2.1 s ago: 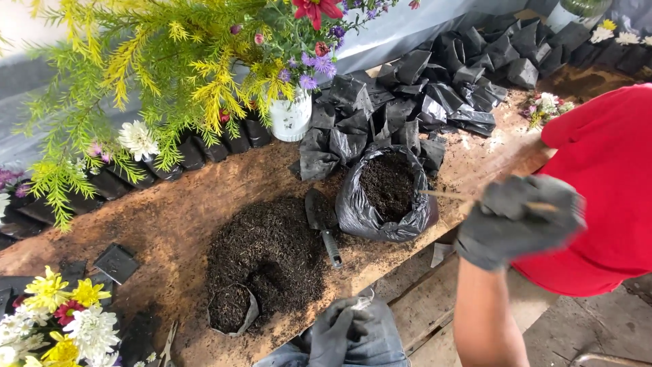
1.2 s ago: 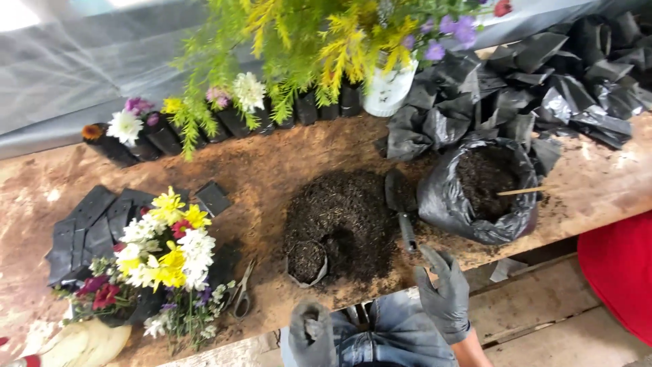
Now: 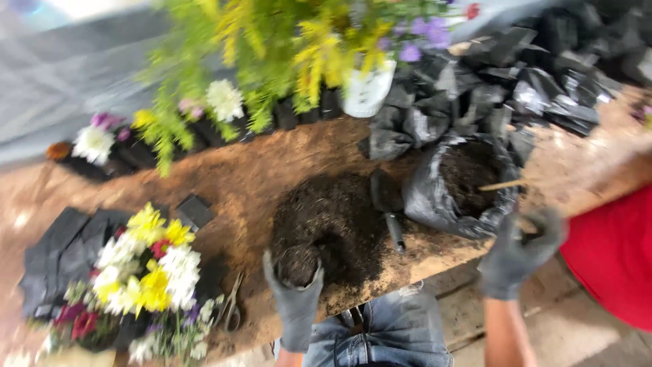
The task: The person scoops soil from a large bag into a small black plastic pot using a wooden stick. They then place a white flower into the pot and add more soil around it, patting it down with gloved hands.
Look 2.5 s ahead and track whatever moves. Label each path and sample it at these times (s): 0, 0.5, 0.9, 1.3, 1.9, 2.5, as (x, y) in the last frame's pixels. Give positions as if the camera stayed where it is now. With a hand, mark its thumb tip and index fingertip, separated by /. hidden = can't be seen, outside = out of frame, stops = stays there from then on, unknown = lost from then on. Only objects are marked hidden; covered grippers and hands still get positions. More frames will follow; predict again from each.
thin wooden stick: (502, 186) (420, 218) (326, 254) (302, 263) (300, 270) (299, 274)
small black plastic pot of soil: (297, 266) (300, 264) (299, 277) (295, 280) (292, 284) (297, 283)
left hand: (321, 270)/(267, 252) (330, 276)/(275, 240) (323, 280)/(279, 253) (319, 281)/(287, 259) (317, 286)/(286, 260) (321, 288)/(283, 261)

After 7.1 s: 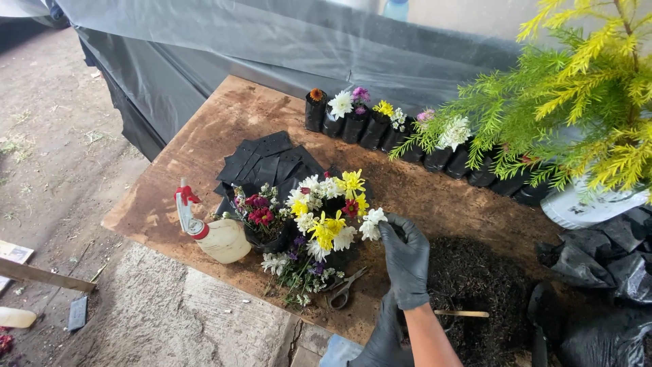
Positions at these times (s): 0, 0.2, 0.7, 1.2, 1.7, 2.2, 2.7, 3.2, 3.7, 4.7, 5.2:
thin wooden stick: (461, 313) (461, 313) (467, 320) (474, 328) (497, 329) (469, 310) (510, 334) (529, 348) (525, 357) (533, 358) (503, 334)
white flower with stem: (373, 224) (400, 238) (421, 277) (401, 279) (402, 284) (408, 289) (425, 303) (430, 306) (430, 309) (423, 302) (422, 301)
left hand: (429, 349)/(399, 279) (379, 306)/(367, 282) (414, 289)/(418, 278) (409, 300)/(409, 279) (417, 299)/(413, 278) (420, 302)/(413, 289) (428, 311)/(423, 286) (436, 316)/(432, 291) (437, 322)/(428, 290) (420, 309)/(425, 289) (423, 307)/(422, 292)
right hand: (383, 226)/(384, 217) (408, 244)/(414, 231) (460, 294)/(462, 260) (463, 331)/(462, 312) (475, 327)/(484, 315) (453, 309)/(452, 302) (482, 329)/(495, 320) (508, 345)/(528, 338) (512, 354)/(517, 348) (493, 341)/(505, 340) (460, 317)/(464, 309)

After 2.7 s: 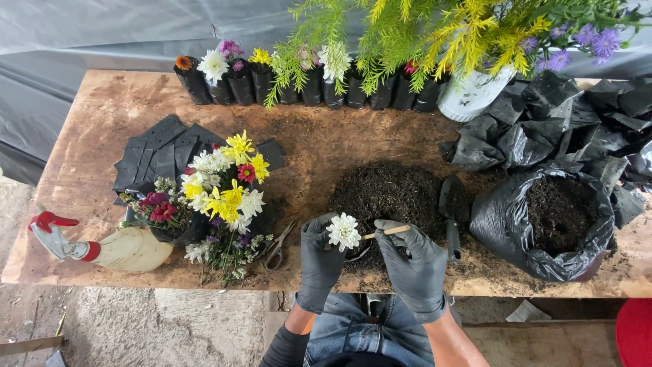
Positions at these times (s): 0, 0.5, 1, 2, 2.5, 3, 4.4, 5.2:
thin wooden stick: (386, 231) (412, 236) (415, 245) (405, 243) (385, 233) (420, 246) (507, 250) (443, 249)
right hand: (378, 236)/(382, 223) (408, 240)/(418, 228) (417, 246)/(419, 239) (393, 242)/(398, 237) (366, 232)/(365, 224) (416, 245)/(421, 237) (491, 260)/(498, 256) (461, 250)/(455, 237)

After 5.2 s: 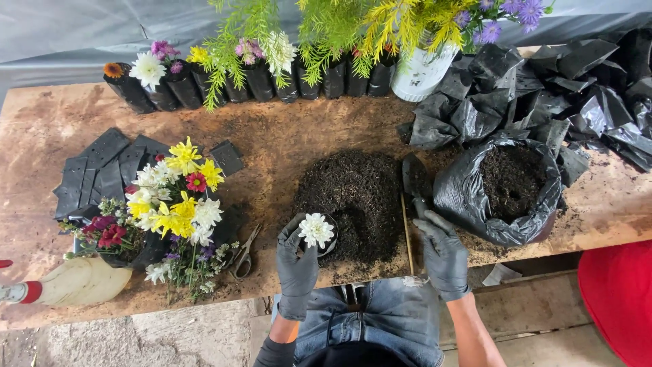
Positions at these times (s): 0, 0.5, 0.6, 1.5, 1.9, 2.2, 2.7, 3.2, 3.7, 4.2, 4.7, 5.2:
black hand trowel: (417, 194) (426, 238) (419, 247) (380, 234) (368, 236) (372, 244) (417, 252) (392, 266) (369, 262) (362, 248) (413, 256) (405, 259)
left hand: (314, 232)/(310, 214) (316, 238)/(309, 216) (322, 236)/(312, 215) (312, 235)/(309, 218) (319, 239)/(310, 209) (319, 240)/(310, 216) (310, 238)/(308, 215) (287, 248)/(293, 229) (311, 240)/(305, 228) (307, 233)/(312, 221) (323, 232)/(316, 211) (292, 242)/(296, 224)
right hand: (426, 230)/(418, 218) (463, 286)/(457, 275) (454, 283)/(448, 274) (399, 242)/(408, 233) (412, 236)/(398, 232) (399, 248)/(409, 248) (440, 255)/(446, 257) (422, 267)/(432, 264) (395, 268)/(397, 259) (399, 263)/(390, 256) (432, 261)/(439, 262) (435, 266)/(444, 261)

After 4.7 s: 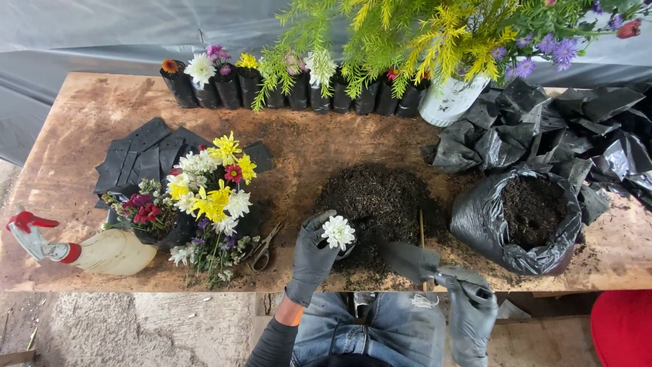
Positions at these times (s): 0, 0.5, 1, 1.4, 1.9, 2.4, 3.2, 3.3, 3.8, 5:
black hand trowel: (428, 268) (419, 272) (386, 269) (391, 260) (394, 252) (409, 263) (377, 272) (384, 274) (398, 268) (407, 241)
left hand: (343, 236)/(338, 214) (314, 239)/(320, 223) (327, 242)/(325, 223) (326, 239)/(329, 223) (336, 244)/(336, 221) (341, 246)/(341, 225) (317, 247)/(322, 230) (320, 249)/(322, 236) (335, 248)/(332, 245) (354, 239)/(336, 216)
right hand: (445, 277)/(453, 278) (447, 284)/(457, 280) (405, 281)/(409, 272) (437, 285)/(421, 273) (412, 268)/(423, 264) (427, 276)/(434, 272) (402, 280)/(405, 279) (406, 290)/(412, 282) (416, 290)/(426, 287) (439, 252)/(435, 244)

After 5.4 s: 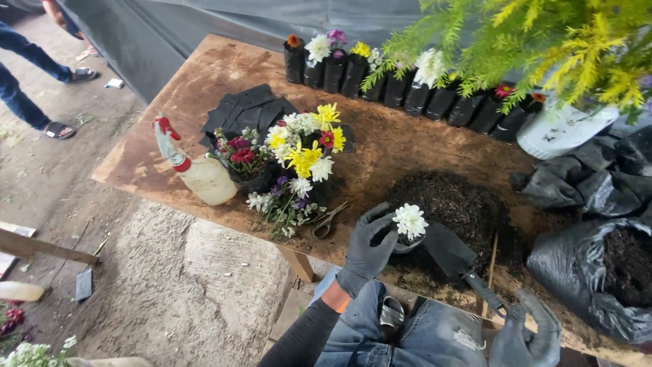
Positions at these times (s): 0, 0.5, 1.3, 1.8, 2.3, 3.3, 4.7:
left hand: (395, 230)/(398, 217) (392, 223)/(397, 209) (403, 213)/(402, 200) (399, 217)/(402, 208) (405, 223)/(404, 210) (400, 218)/(404, 211) (396, 224)/(397, 210)
right hand: (512, 304)/(518, 292) (427, 251)/(416, 216) (410, 245)/(406, 218) (420, 251)/(410, 217) (418, 252)/(410, 221) (417, 252)/(409, 222) (413, 260)/(400, 235)

